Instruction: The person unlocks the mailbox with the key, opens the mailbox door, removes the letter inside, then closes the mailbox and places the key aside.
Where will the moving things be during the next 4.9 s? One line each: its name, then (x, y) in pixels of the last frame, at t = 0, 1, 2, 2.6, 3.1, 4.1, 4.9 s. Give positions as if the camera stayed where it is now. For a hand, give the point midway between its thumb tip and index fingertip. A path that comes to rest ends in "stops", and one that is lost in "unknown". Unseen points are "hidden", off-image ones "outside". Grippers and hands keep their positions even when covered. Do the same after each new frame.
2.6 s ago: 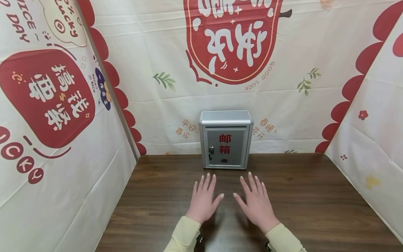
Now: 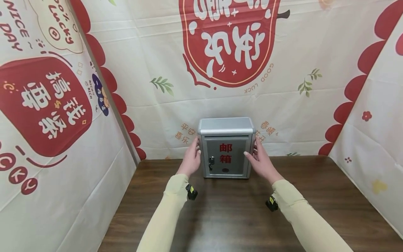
silver metal mailbox: (226, 148) (229, 158) (230, 164) (232, 163) stops
black-headed keys: (211, 162) (211, 162) (211, 162) (211, 162) (211, 162) (211, 162) (211, 182)
left hand: (205, 143) (206, 153) (206, 160) (207, 151) (212, 132) stops
right hand: (257, 143) (260, 153) unknown

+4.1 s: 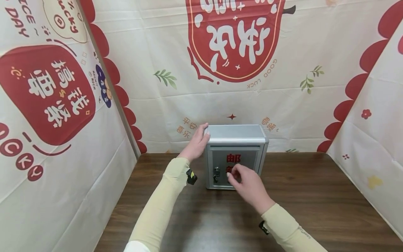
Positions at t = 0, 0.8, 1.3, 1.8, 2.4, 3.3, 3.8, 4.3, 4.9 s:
black-headed keys: (216, 174) (217, 173) (217, 173) (217, 171) (219, 175) hidden hidden (235, 200) (235, 200)
right hand: (236, 176) (223, 177) (223, 178) (224, 178) (225, 182) (217, 155) (216, 160) (227, 174) (259, 188)

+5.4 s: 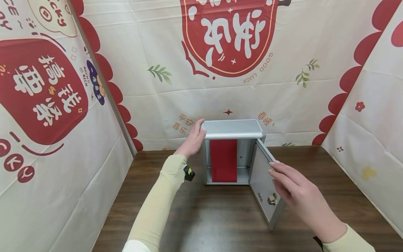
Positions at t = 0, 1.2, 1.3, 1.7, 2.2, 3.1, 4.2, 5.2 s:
right hand: (279, 178) (296, 162) (297, 163) (295, 163) (271, 169) (237, 164) (241, 157) (240, 159)

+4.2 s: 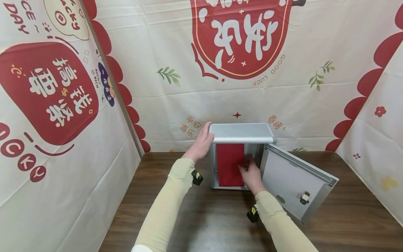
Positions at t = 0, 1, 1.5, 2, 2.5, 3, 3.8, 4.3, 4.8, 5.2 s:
red envelope: (230, 164) (231, 164) (231, 164) (235, 165) (239, 169) (246, 177) (242, 196) (245, 220) (245, 223) (243, 215)
right hand: (250, 161) (249, 164) (249, 162) (253, 162) (258, 168) (266, 176) (260, 197) (246, 232) (244, 243) (247, 224)

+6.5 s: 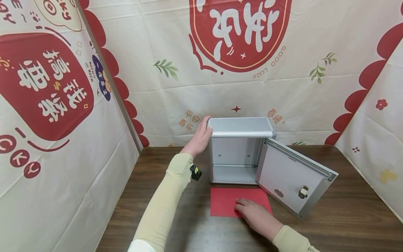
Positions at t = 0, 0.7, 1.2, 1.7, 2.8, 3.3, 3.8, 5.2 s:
right hand: (244, 212) (249, 182) (292, 156) (301, 160) (255, 187) (237, 170) (232, 158) (231, 150)

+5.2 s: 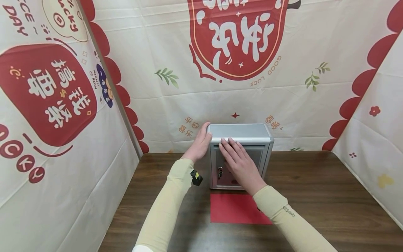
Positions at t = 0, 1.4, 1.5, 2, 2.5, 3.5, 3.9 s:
black-headed keys: (220, 173) (221, 173) (221, 173) (220, 173) (219, 175) (218, 177) (221, 182)
right hand: (230, 155) (227, 177) (227, 178) (226, 177) (226, 178) (226, 179) (228, 186)

